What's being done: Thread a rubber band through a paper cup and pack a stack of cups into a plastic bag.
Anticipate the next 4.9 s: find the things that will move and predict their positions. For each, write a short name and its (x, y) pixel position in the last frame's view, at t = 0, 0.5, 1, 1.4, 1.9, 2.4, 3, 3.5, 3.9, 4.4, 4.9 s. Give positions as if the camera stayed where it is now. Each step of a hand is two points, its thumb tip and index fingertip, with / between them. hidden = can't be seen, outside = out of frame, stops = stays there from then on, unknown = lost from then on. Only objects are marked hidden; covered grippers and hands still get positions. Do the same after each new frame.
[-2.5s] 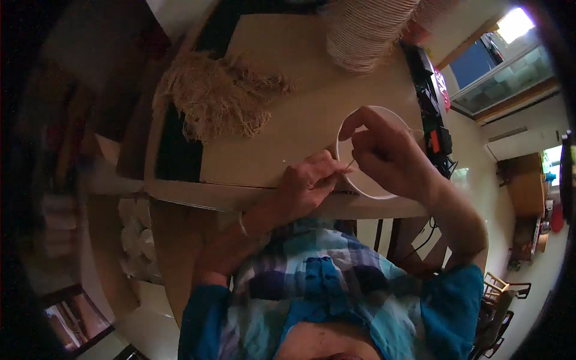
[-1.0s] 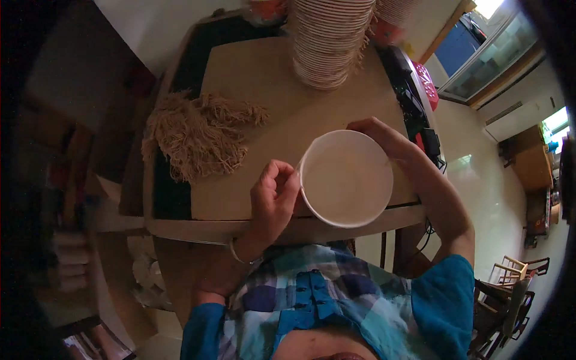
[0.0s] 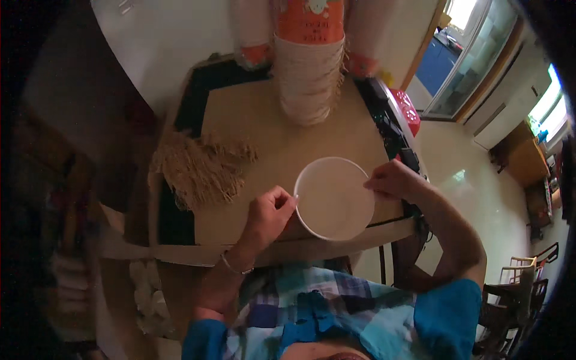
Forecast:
orange Halloween paper cup: (334, 199) (391, 96) outside outside outside (308, 5) (308, 10) (308, 12) stops
left hand: (295, 197)/(290, 204) (343, 80)/(331, 84) outside outside (265, 14)/(267, 7) (263, 36)/(268, 27) (263, 40)/(268, 32) (265, 39)/(271, 33) (263, 46)/(268, 38) (276, 55)/(277, 38) (274, 23)/(278, 21)
right hand: (367, 185)/(376, 191) (438, 103)/(439, 110) outside outside (348, 12)/(345, 4) (345, 27)/(343, 21) (346, 30)/(342, 29) (345, 35)/(344, 32) (349, 41)/(345, 32) (334, 65)/(331, 51) (339, 25)/(332, 25)

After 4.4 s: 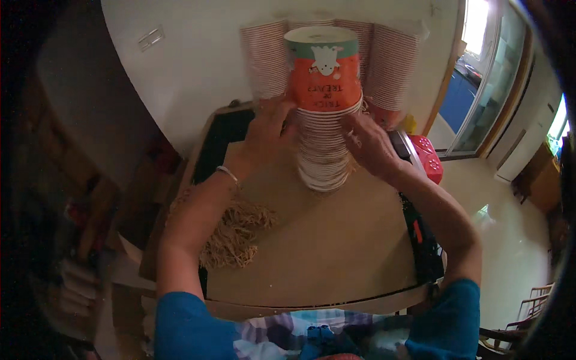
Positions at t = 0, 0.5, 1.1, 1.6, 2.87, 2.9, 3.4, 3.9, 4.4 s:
orange Halloween paper cup: (324, 70) (323, 73) (314, 97) (305, 101) (311, 112) stops
stack of paper cups with twine handles: (325, 126) (334, 128) (331, 157) (319, 159) (319, 167) stops
clear plastic bag: hidden hidden (375, 114) (375, 114) (369, 126) (364, 127) (437, 177) outside outside
left hand: (290, 122)/(290, 103) (288, 81)/(293, 77) (253, 118)/(266, 110) (251, 124)/(262, 116) (226, 183)/(239, 180) (228, 188)/(241, 184) (346, 242)/(338, 212) (301, 232)/(308, 220) (169, 252)/(191, 244)
right hand: (351, 133)/(349, 117) (357, 82)/(350, 81) (360, 116)/(352, 104) (372, 115)/(365, 110) (383, 128)/(381, 123) (387, 125)/(386, 120) (452, 121)/(450, 125) (367, 274)/(361, 207) (275, 242)/(268, 228)

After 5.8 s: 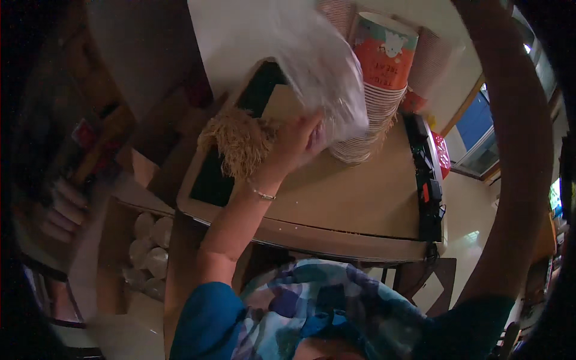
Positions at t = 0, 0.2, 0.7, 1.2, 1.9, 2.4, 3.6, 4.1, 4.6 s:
clear plastic bag: (315, 72) (285, 80) (276, 82) (266, 90) (264, 109) (255, 176) (224, 167) (231, 177) (211, 107)
left hand: (324, 128)/(321, 128) (277, 91)/(284, 100) (257, 49)/(267, 47) (244, 51)/(250, 47) (247, 87)/(252, 91) (253, 139)/(252, 114) (223, 197)/(221, 195) (227, 226)/(221, 212) (193, 97)/(200, 96)

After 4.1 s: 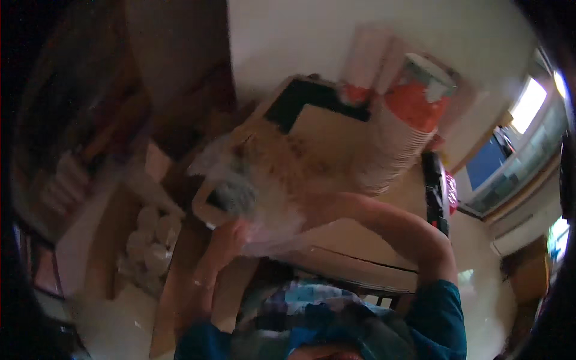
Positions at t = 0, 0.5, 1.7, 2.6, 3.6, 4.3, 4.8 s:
clear plastic bag: (256, 189) (251, 115) (435, 116) (427, 81) (390, 95) (369, 97) (392, 83)
left hand: (243, 236)/(239, 221) (234, 101)/(239, 102) (401, 58)/(401, 59) (381, 80)/(384, 78) (359, 133)/(362, 128) (343, 155)/(343, 145) (377, 75)/(374, 82)
right hand: (296, 221)/(287, 216) (284, 92)/(279, 82) (440, 103)/(437, 98) (437, 130)/(437, 121) (393, 185)/(390, 177) (430, 153)/(427, 153) (453, 97)/(439, 87)

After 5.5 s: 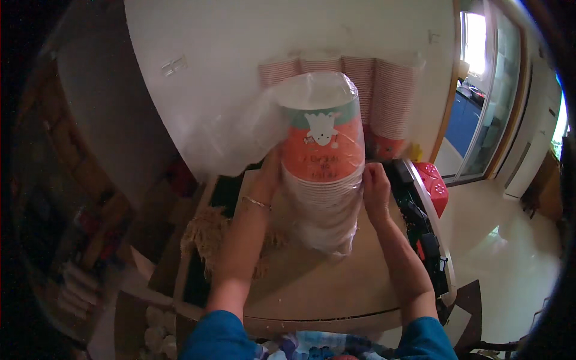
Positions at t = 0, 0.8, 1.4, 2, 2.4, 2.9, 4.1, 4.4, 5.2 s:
clear plastic bag: (301, 139) (302, 143) (311, 133) (319, 141) (328, 149) (326, 149) (322, 153) (321, 154) (326, 154)
left hand: (278, 139)/(290, 135) (281, 151)/(293, 142) (295, 219)/(292, 214) (288, 196)/(286, 193) (296, 222)/(294, 221) (265, 154)/(269, 142) (305, 202)/(296, 184) (309, 200)/(290, 174) (315, 211)/(296, 186)
right hand: (364, 168)/(364, 168) (360, 181)/(362, 182) (362, 161)/(364, 156) (367, 151)/(370, 151) (366, 177)/(368, 174) (374, 136)/(370, 127) (363, 189)/(365, 189) (370, 187)/(371, 190) (362, 197)/(362, 196)

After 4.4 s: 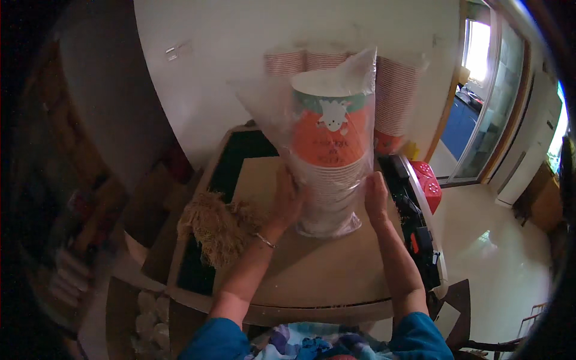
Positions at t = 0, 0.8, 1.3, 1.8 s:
clear plastic bag: (324, 142) (329, 143) (326, 162) (329, 159)
left hand: (312, 185)/(294, 160) (316, 198)/(298, 173) (320, 209)/(300, 180) (326, 213)/(301, 183)
right hand: (369, 178)/(369, 181) (360, 186)/(361, 186) (358, 195)/(355, 191) (362, 196)/(352, 190)

